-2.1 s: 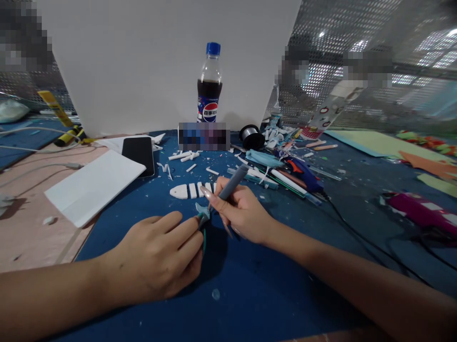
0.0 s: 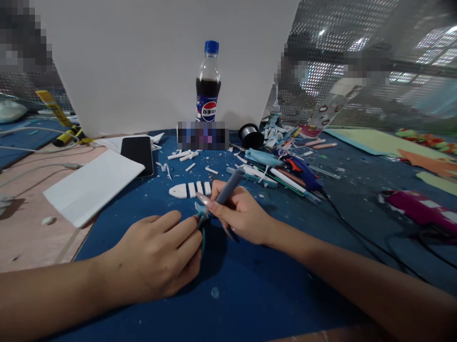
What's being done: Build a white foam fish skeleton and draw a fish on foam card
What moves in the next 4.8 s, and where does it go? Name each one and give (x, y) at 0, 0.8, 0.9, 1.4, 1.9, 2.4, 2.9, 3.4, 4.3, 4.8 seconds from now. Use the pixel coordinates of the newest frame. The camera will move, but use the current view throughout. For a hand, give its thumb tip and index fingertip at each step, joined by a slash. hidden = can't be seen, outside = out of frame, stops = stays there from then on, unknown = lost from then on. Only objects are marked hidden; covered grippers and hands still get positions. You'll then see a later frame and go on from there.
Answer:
right hand: (202, 200)/(223, 210) (205, 191)/(224, 201) (204, 189)/(223, 200) (200, 189)/(220, 198) (201, 191)/(219, 200) (200, 190)/(216, 201) (200, 190)/(218, 200) (200, 190)/(220, 199) (202, 193)/(219, 205) (201, 195)/(219, 207)

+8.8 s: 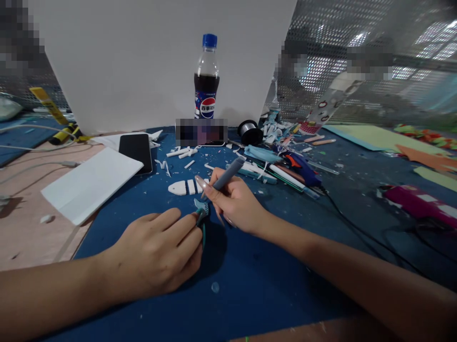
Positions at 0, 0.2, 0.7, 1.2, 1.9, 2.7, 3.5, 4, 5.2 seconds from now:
right hand: (199, 184)/(219, 194) (198, 186)/(218, 195) (198, 188)/(216, 196) (198, 186)/(217, 196) (197, 188)/(217, 199) (198, 188)/(218, 198) (198, 190)/(217, 200) (199, 189)/(219, 200) (196, 192)/(219, 202)

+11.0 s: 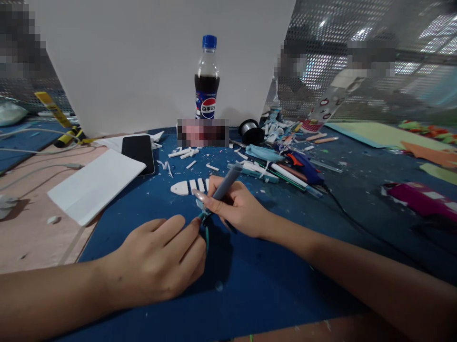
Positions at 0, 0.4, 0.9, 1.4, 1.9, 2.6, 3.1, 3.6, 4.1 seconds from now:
gray-blue pen: (224, 186) (225, 187) (230, 177) (222, 181) (223, 182) (221, 185) stops
right hand: (198, 197)/(221, 204) (198, 197)/(223, 204) (205, 183)/(221, 192) (197, 191)/(212, 198) (195, 194)/(216, 201) (195, 195)/(217, 203) (194, 197)/(219, 203) (196, 200)/(221, 207) (196, 200)/(223, 204)

